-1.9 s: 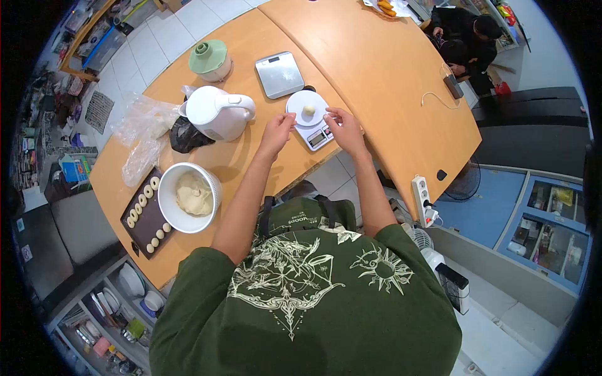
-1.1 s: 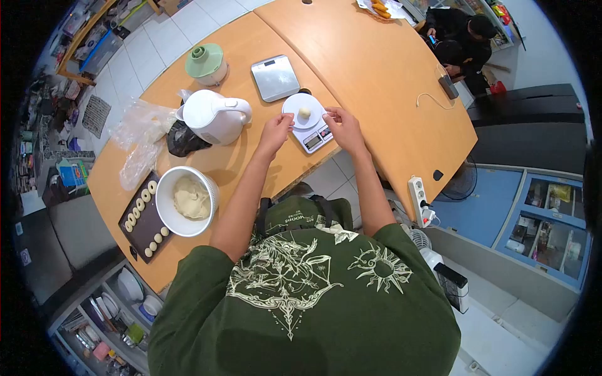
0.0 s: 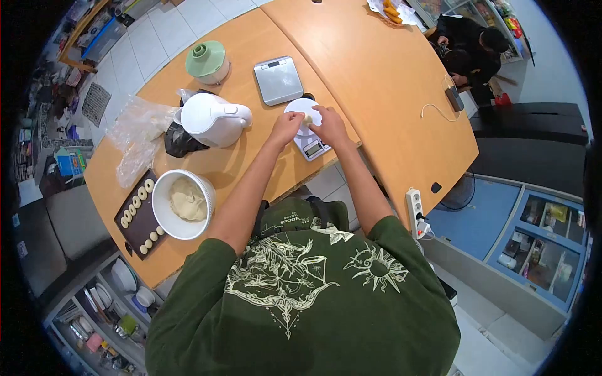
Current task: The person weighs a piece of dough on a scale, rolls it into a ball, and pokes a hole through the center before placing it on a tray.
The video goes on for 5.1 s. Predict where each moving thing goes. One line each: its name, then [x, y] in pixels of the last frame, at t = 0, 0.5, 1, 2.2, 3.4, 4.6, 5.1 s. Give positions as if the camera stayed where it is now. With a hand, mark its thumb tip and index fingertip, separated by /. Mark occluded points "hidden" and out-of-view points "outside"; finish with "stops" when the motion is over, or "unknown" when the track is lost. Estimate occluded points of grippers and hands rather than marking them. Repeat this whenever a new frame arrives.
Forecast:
small piece of dough: [308, 120] [305, 119] [305, 118] [185, 194] hidden hidden hidden
left hand: [303, 111]/[303, 114] [300, 111]/[301, 116] [293, 115]/[295, 119] [174, 187]/[184, 181] [132, 211]/[146, 186] [141, 212]/[162, 194] unknown
right hand: [309, 124]/[314, 106] [304, 126]/[307, 112] [298, 121]/[304, 111] [185, 202]/[183, 188] [157, 254]/[140, 230] [150, 254]/[132, 226] [150, 238]/[133, 210]

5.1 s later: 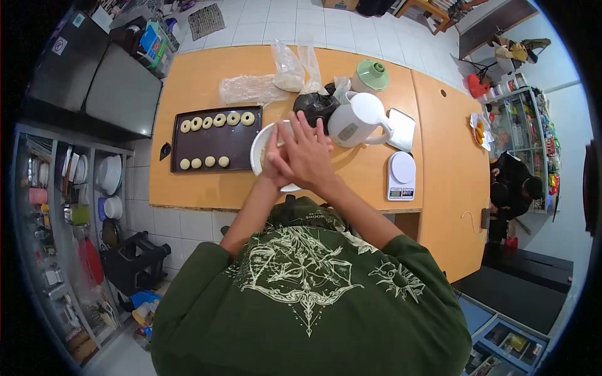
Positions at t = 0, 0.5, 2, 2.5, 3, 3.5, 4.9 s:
right hand: [271, 154]/[282, 118] [265, 162]/[270, 129] [263, 149]/[269, 114] [268, 150]/[276, 118] [265, 160]/[266, 130] [257, 154]/[257, 122] [262, 150]/[271, 118]

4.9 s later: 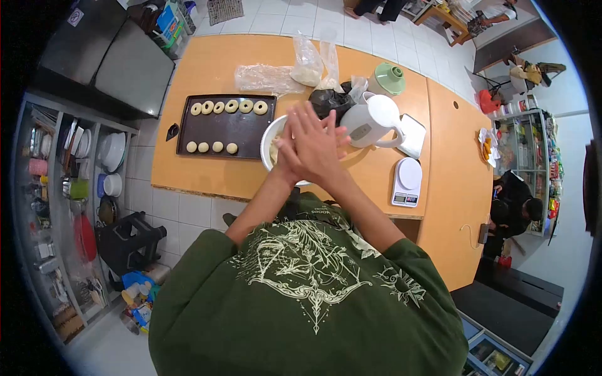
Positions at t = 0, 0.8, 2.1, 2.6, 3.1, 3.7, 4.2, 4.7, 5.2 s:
left hand: [289, 114]/[331, 112] [271, 107]/[321, 101] [281, 112]/[330, 111] [273, 114]/[321, 108] [281, 115]/[327, 113] [275, 113]/[323, 107] [268, 114]/[312, 103] [273, 114]/[320, 107] [275, 115]/[323, 108]
right hand: [277, 140]/[290, 108] [294, 174]/[300, 138] [296, 175]/[303, 142] [295, 179]/[297, 150] [295, 178]/[299, 147] [299, 177]/[304, 144] [291, 182]/[292, 151] [300, 172]/[305, 141] [291, 179]/[293, 149]

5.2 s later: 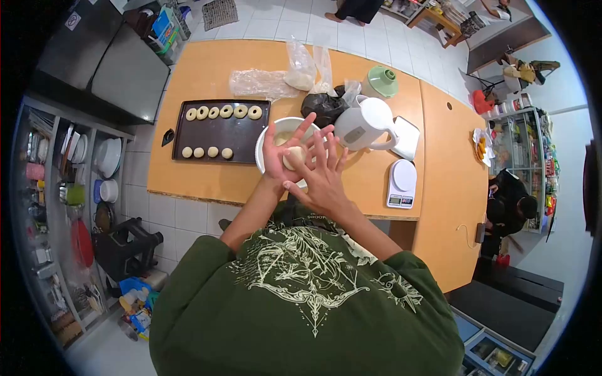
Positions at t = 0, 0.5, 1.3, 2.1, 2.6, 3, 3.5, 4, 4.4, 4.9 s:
left hand: [269, 119]/[316, 112] [260, 118]/[308, 107] [259, 118]/[306, 107] [266, 121]/[312, 112] [260, 119]/[308, 106] [262, 118]/[311, 109] [259, 117]/[305, 106] [263, 117]/[311, 109] stops
right hand: [285, 182]/[287, 153] [290, 182]/[294, 149] [283, 186]/[283, 157] [283, 180]/[286, 150] [290, 182]/[293, 152] [290, 177]/[296, 143] [282, 184]/[283, 154] [290, 175]/[295, 144] [293, 178]/[296, 154] [288, 182]/[292, 156]

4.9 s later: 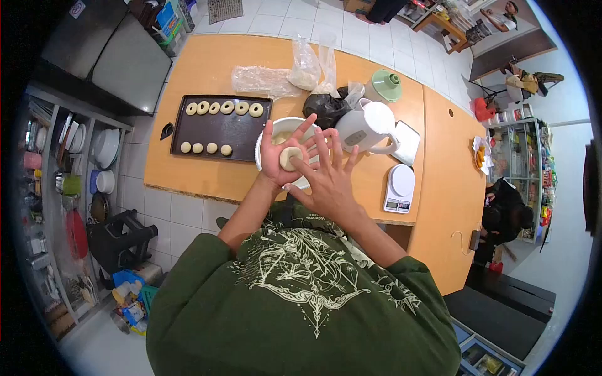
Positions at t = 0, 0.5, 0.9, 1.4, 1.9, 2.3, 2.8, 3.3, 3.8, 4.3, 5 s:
small piece of dough: [291, 159] [291, 159] [291, 159] [290, 159] [290, 157] [286, 157] [292, 159] [293, 159] [297, 163] [284, 171] [291, 162]
left hand: [266, 118]/[316, 113] [262, 119]/[312, 112] [259, 119]/[308, 110] [261, 120]/[307, 110] [260, 119]/[307, 108] [252, 120]/[302, 106] [259, 121]/[310, 109] [262, 121]/[310, 110] [268, 122]/[318, 114] stops
right hand: [288, 184]/[294, 158] [285, 185]/[294, 160] [284, 185]/[294, 159] [283, 184]/[293, 161] [283, 182]/[292, 157] [282, 183]/[289, 155] [285, 184]/[293, 154] [288, 186]/[296, 156] [296, 182]/[299, 163] [295, 178]/[299, 168] [299, 171]/[300, 162]

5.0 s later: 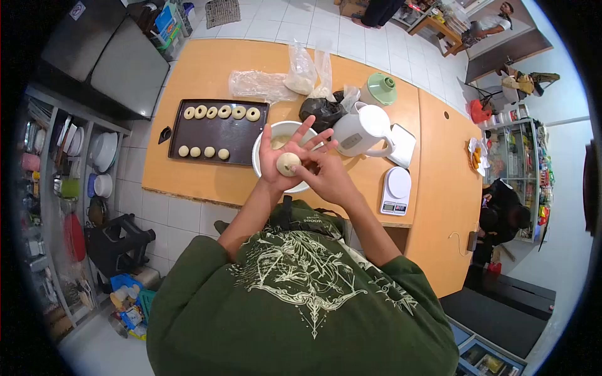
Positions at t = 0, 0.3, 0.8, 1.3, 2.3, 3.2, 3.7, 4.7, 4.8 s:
left hand: [266, 121]/[315, 115] [262, 122]/[308, 111] [267, 122]/[313, 115] [264, 123]/[311, 114] [281, 124]/[316, 125] [276, 123]/[322, 123] [271, 123]/[318, 120] [266, 124]/[319, 117] [264, 124]/[318, 116]
right hand: [295, 173]/[297, 165] [294, 174]/[296, 157] [285, 184]/[297, 160] [287, 182]/[295, 160] [299, 179]/[301, 167] [295, 182]/[302, 164] stops

